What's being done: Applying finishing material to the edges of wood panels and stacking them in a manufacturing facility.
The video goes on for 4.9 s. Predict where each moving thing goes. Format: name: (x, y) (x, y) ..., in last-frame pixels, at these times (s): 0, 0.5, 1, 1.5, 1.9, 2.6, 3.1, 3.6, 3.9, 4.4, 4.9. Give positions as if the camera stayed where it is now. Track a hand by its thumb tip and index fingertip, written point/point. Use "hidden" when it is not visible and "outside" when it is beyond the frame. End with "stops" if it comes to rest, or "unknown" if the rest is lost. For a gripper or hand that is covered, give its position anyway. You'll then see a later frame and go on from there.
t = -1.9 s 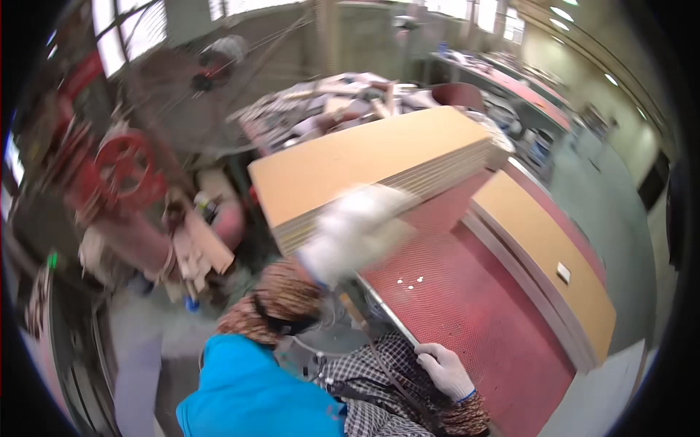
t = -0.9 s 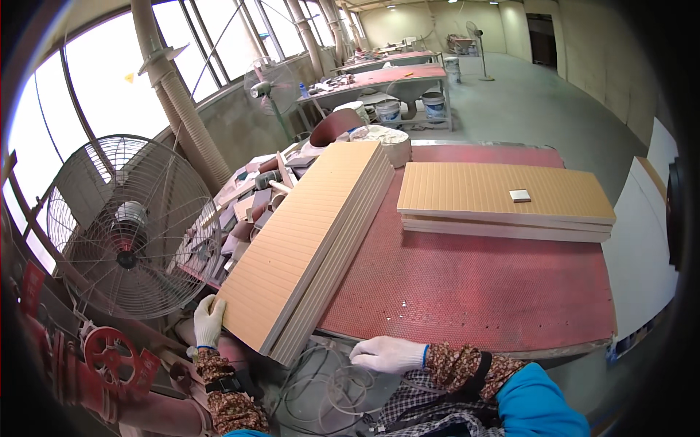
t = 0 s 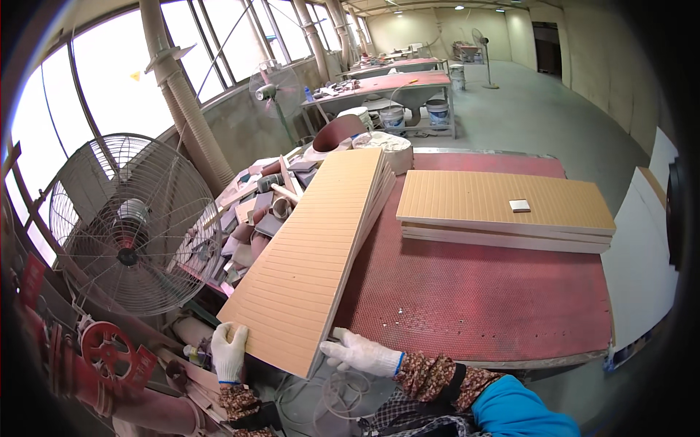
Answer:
grooved tan wood panel: (317, 249) (332, 260) (349, 265) (353, 263) (351, 265) (363, 270) (386, 267) (387, 271) (397, 269) (444, 307) (486, 359)
left hand: (242, 329)/(233, 326) (264, 346)/(265, 342) (296, 362)/(289, 366) (300, 343)/(311, 345) (307, 346)/(307, 325) (376, 362)/(378, 352) (436, 351)/(433, 339) (424, 356)/(427, 345) (346, 287)/(358, 285) (329, 249)/(338, 248) (394, 324)/(402, 321)
right hand: (319, 343)/(327, 338) (338, 346)/(340, 337) (384, 337)/(383, 331) (392, 335)/(384, 331) (385, 335)/(383, 322) (441, 300)/(428, 304) (521, 297)/(487, 293) (497, 316)/(480, 312) (512, 321)/(496, 318) (572, 347)/(558, 344) (606, 367)/(596, 373)

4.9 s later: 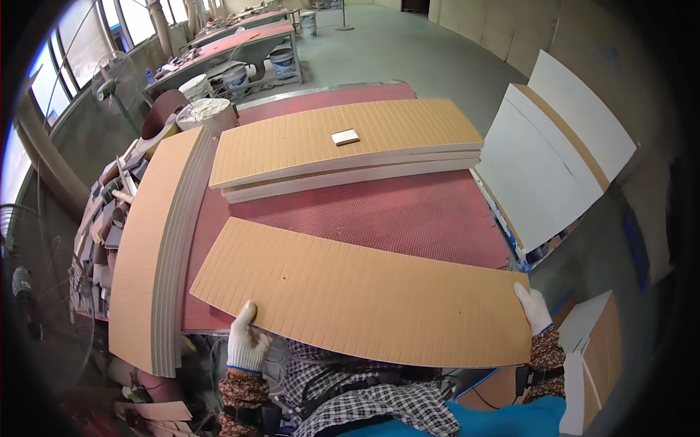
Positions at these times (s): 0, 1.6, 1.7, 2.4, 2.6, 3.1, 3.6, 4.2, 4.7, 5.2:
grooved tan wood panel: (366, 304) (370, 289) (370, 289) (370, 289) (370, 289) (370, 289) (370, 289) (370, 289) (381, 293) (384, 281)
left hand: (245, 301)/(256, 293) (240, 199)/(245, 202) (242, 198)/(247, 201) (235, 191)/(234, 190) (230, 195)/(228, 198) (235, 185)/(233, 179) (236, 191)/(232, 181) (239, 188)/(232, 181) (226, 298)/(214, 278) (215, 302)/(209, 295)
right hand: (518, 283)/(508, 288) (465, 170)/(461, 168) (467, 170)/(463, 167) (471, 159)/(467, 155) (468, 159)/(469, 158) (474, 153)/(473, 151) (479, 161)/(479, 153) (488, 168)/(490, 158) (530, 277)/(534, 272) (545, 275)/(533, 268)

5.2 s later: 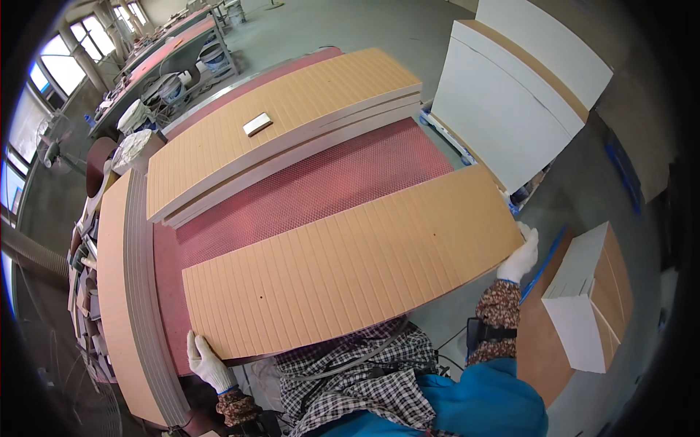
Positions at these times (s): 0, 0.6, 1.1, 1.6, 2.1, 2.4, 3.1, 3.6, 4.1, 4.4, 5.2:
grooved tan wood panel: (355, 271) (346, 247) (339, 249) (326, 255) (319, 257) (330, 250) (349, 245) (409, 213) (418, 212) (414, 209) (423, 204)
small white sanding block: (258, 125) (258, 125) (258, 125) (273, 116) (273, 144) (372, 240) (401, 253) (402, 253) (364, 305) (357, 317) (294, 208)
left hand: (196, 337)/(191, 331) (213, 334)/(206, 329) (217, 335)/(208, 328) (224, 336)/(215, 328) (224, 334)/(213, 325) (217, 320)/(205, 303) (220, 326)/(202, 306) (328, 299)/(292, 267) (332, 296)/(314, 272) (330, 297)/(320, 274) (334, 299)/(326, 278)
right hand: (535, 230)/(520, 223) (518, 183)/(505, 183) (467, 134)/(471, 137) (284, 105)/(281, 93) (299, 140)/(305, 128) (377, 230)/(395, 225) (402, 252)/(410, 254) (404, 245)/(415, 246) (373, 306)/(371, 295) (365, 318)/(365, 308) (299, 202)/(318, 199)

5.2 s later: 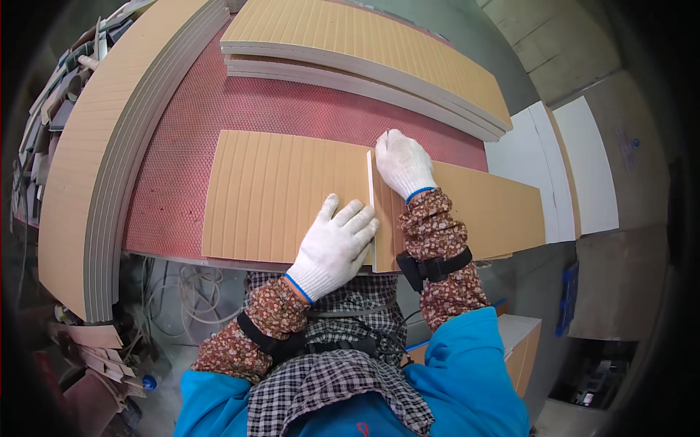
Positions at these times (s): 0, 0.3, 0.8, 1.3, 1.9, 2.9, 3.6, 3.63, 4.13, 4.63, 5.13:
small white sanding block: (383, 142) (389, 231) (385, 172) (388, 229) (400, 274) (401, 245) (389, 136) (391, 138) (414, 269) (409, 231) (403, 160)
right hand: (381, 140)/(391, 148) (384, 232)/(393, 244) (384, 171)/(392, 180) (383, 230)/(392, 238) (398, 280)/(402, 264) (396, 246)/(401, 245) (388, 134)/(398, 142) (388, 135)/(398, 143) (411, 272)/(415, 268) (405, 233)/(410, 237) (402, 157)/(409, 167)

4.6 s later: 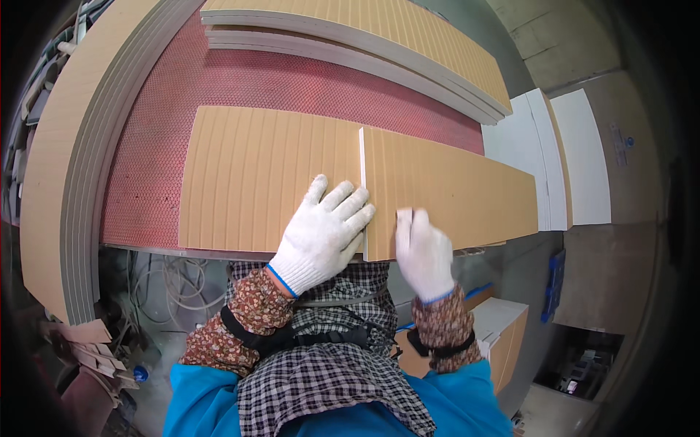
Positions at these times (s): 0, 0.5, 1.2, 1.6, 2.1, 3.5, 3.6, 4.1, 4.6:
small white sanding block: (405, 217) (400, 140) (401, 155) (400, 154) (415, 260) (421, 262) (420, 259) (418, 187) (414, 166)
right hand: (401, 219)/(406, 223) (400, 138)/(407, 148) (399, 156)/(404, 161) (399, 152)/(406, 161) (413, 259)/(417, 262) (413, 267)/(418, 261) (417, 265)/(422, 256) (417, 188)/(423, 197) (415, 166)/(420, 174)

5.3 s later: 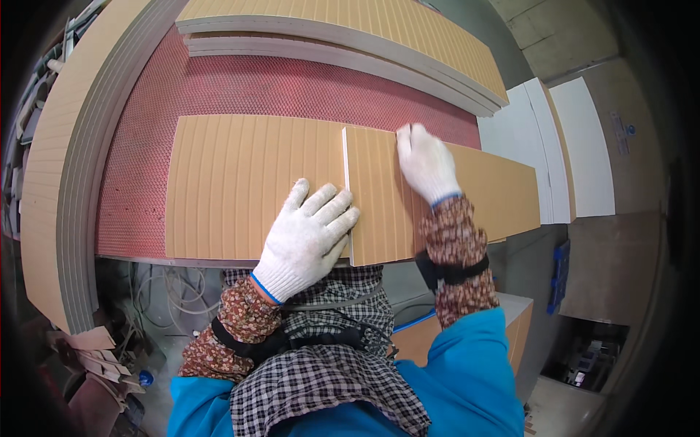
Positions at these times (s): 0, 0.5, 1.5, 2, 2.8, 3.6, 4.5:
small white sanding block: (404, 134) (410, 205) (412, 144) (419, 215) (409, 118) (429, 255) (427, 233)
right hand: (403, 132)/(410, 140) (408, 210)/(412, 207) (412, 141)/(419, 152) (417, 217)/(421, 222) (408, 117)/(414, 126) (426, 261)/(430, 250) (422, 234)/(428, 236)

